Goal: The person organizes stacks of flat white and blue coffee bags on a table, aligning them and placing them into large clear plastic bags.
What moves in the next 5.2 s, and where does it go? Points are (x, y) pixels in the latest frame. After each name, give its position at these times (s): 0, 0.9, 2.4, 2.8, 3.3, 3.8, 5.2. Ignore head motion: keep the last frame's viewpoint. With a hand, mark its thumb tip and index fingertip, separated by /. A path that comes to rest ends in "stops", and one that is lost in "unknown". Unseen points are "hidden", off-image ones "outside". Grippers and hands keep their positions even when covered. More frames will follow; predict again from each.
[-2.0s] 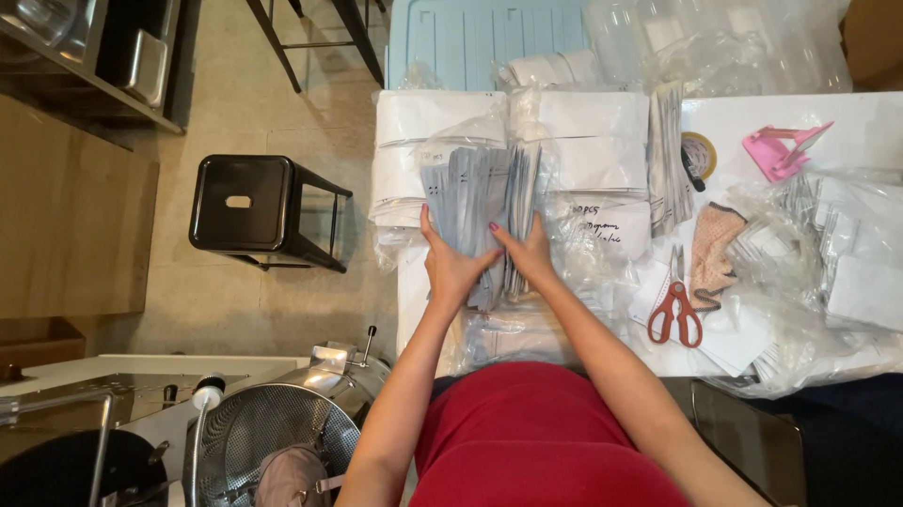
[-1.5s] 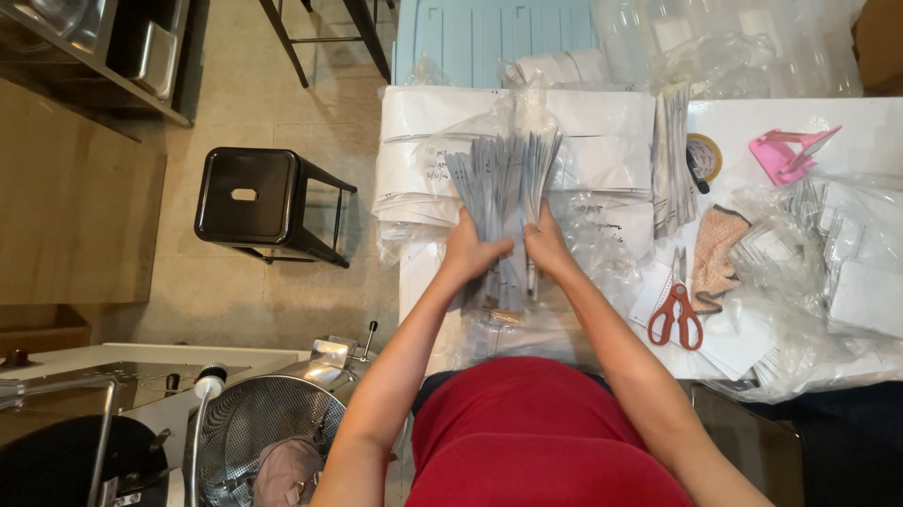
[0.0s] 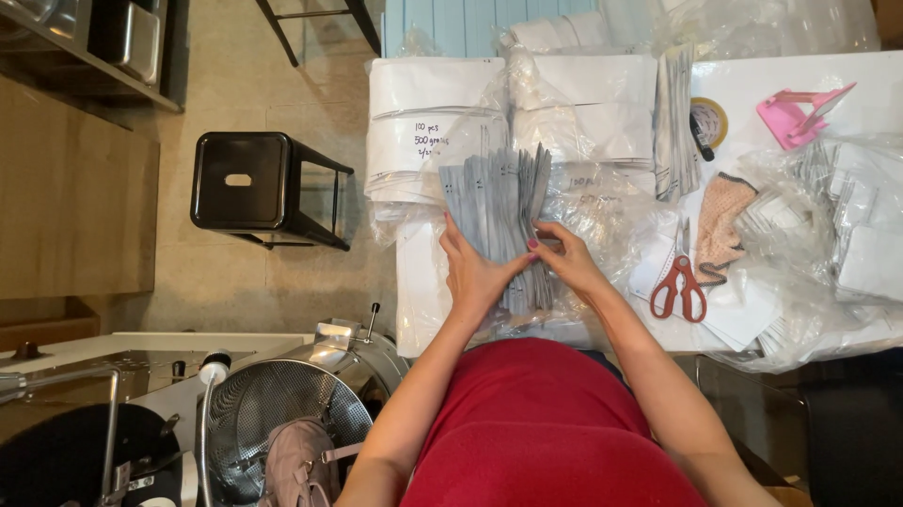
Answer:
right hand: (527, 244)/(532, 222) (552, 231)/(547, 220) (553, 233)/(575, 203) (562, 234)/(598, 187) (526, 227)/(526, 231) (547, 230)/(542, 237) (552, 228)/(567, 215)

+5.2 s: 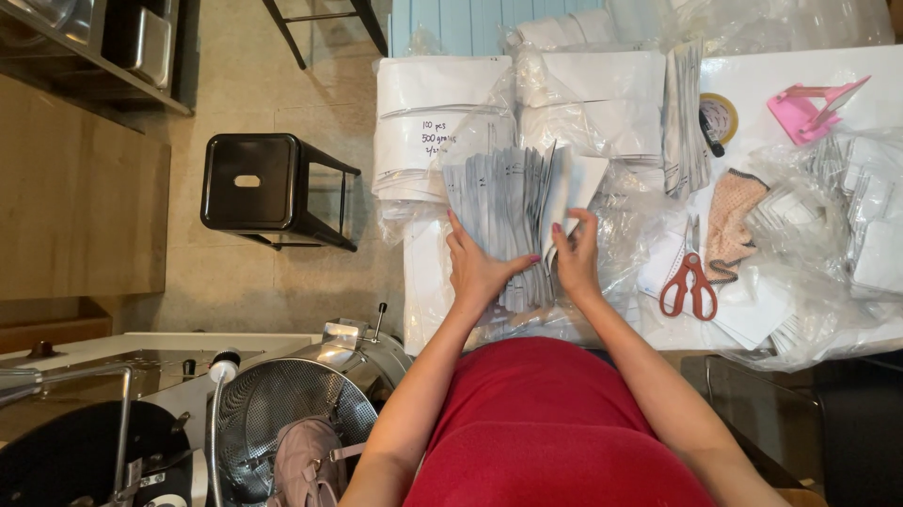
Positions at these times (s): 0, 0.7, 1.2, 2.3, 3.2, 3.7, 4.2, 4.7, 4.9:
left hand: (539, 262)/(445, 212) (538, 261)/(443, 212) (536, 262)/(444, 213) (535, 262)/(443, 212) (537, 262)/(443, 214) (531, 261)/(438, 212) (521, 257)/(436, 209) (503, 228)/(447, 220) (513, 228)/(465, 221)
right hand: (557, 224)/(572, 211) (559, 228)/(542, 213) (546, 218)/(549, 205) (549, 215)/(586, 174) (570, 214)/(595, 185) (573, 225)/(558, 210) (531, 218)/(553, 201) (535, 215)/(548, 199) (536, 214)/(542, 200)

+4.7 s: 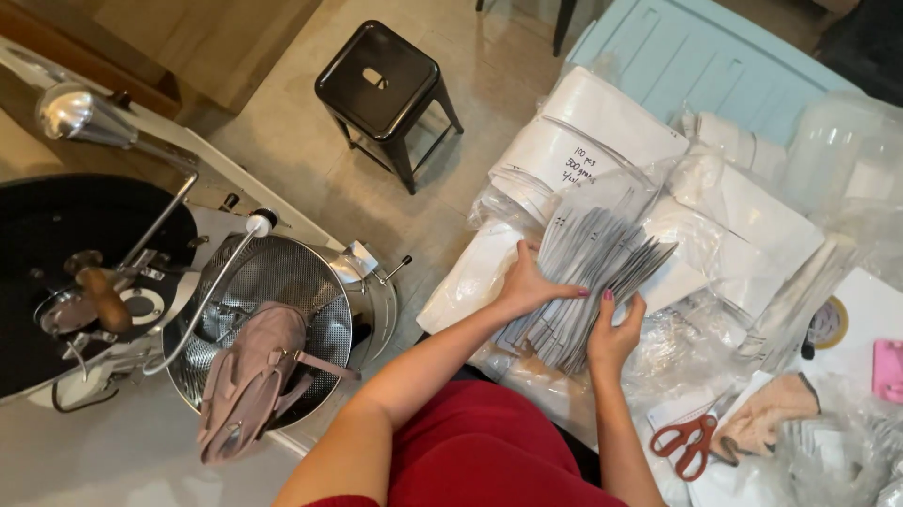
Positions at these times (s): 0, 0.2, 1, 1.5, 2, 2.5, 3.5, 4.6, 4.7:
left hand: (590, 293)/(539, 246) (603, 301)/(555, 258) (594, 289)/(558, 244) stops
right hand: (611, 293)/(631, 287) (613, 293)/(626, 285) (636, 305)/(660, 294) (651, 308)/(666, 299) (631, 296)/(644, 288) (620, 292)/(634, 287) (639, 294)/(644, 276) (618, 282)/(631, 275) (623, 285)/(634, 277)

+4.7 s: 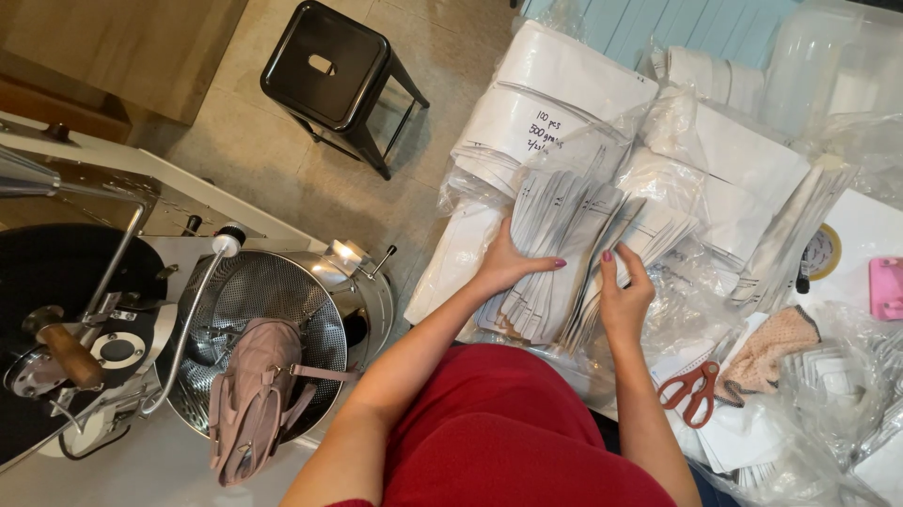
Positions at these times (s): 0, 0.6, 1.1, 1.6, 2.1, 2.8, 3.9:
large stack of flat white-blue coffee bags: (546, 251) (548, 252) (548, 251) (549, 253) (551, 252) (550, 251) (573, 260)
small bundle of flat white-blue coffee bags: (622, 258) (624, 258) (621, 260) (620, 258) (628, 264) (630, 258) (886, 252)
right hand: (605, 252)/(616, 242) (592, 254)/(618, 235) (614, 266)/(600, 241) (575, 248)/(598, 239) (629, 268)/(626, 229) (599, 264)/(689, 224) (873, 268)/outside

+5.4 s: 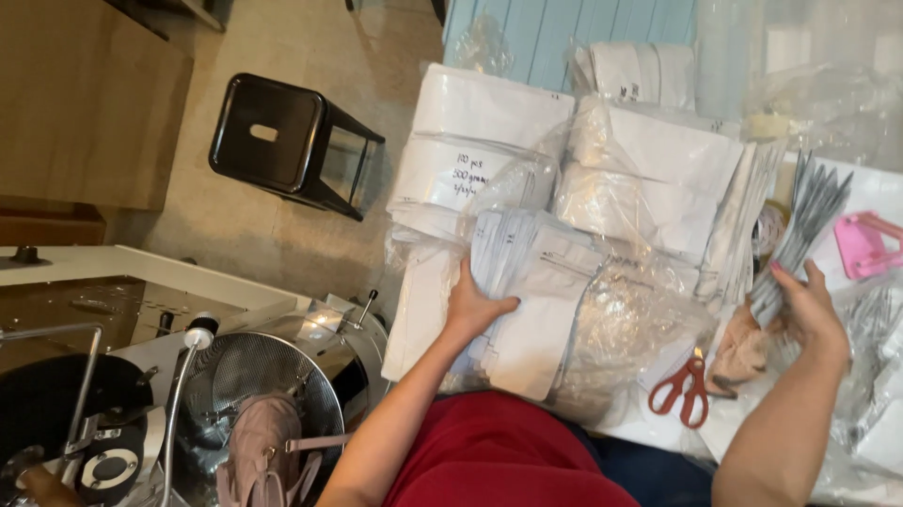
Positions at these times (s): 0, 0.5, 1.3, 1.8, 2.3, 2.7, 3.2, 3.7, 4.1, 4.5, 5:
large stack of flat white-blue coffee bags: (525, 296) (525, 298) (536, 307) (504, 279) (510, 272) (509, 274) (514, 275) (510, 272) stops
left hand: (516, 306)/(475, 257) (514, 306)/(472, 256) (524, 314)/(489, 270) (538, 300)/(478, 243) (536, 287)/(475, 235) (529, 285)/(477, 240) (526, 284)/(474, 243) (518, 280)/(468, 243) (516, 278)/(465, 241) (517, 281)/(466, 241) (522, 290)/(469, 241)
right hand: (773, 269)/(810, 263) (828, 265)/(845, 280) (534, 325)/(577, 298) (523, 281)/(536, 247) (540, 270)/(542, 250) (573, 286)/(583, 248) (546, 273)/(536, 268) (573, 280)/(571, 251) (563, 272)/(552, 261) (564, 280)/(575, 246) (518, 272)/(529, 261)

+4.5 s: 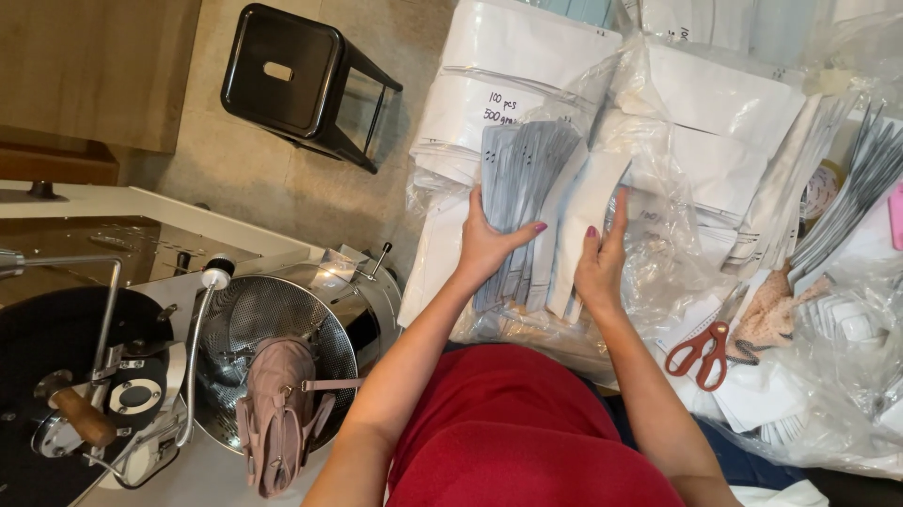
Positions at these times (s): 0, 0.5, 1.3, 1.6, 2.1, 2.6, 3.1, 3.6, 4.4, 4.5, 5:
large stack of flat white-blue coffee bags: (539, 214) (537, 211) (526, 116) (495, 122) (503, 122) (504, 119) (505, 126) stops
left hand: (550, 223)/(494, 181) (554, 234)/(498, 181) (565, 153)/(481, 77) (524, 120)/(467, 97) (520, 111)/(442, 89) (517, 123)/(415, 68) (503, 140)/(512, 102) (527, 132)/(514, 123) (500, 122)/(507, 99) (501, 122)/(504, 87) (502, 124)/(498, 84)
right hand: (595, 229)/(610, 193) (547, 218)/(559, 207) (568, 113)/(560, 79) (524, 130)/(527, 100) (552, 126)/(541, 103) (577, 119)/(559, 122) (551, 129)/(547, 116) (576, 122)/(574, 108) (565, 126)/(543, 102) (549, 130)/(527, 118) (553, 137)/(546, 151)

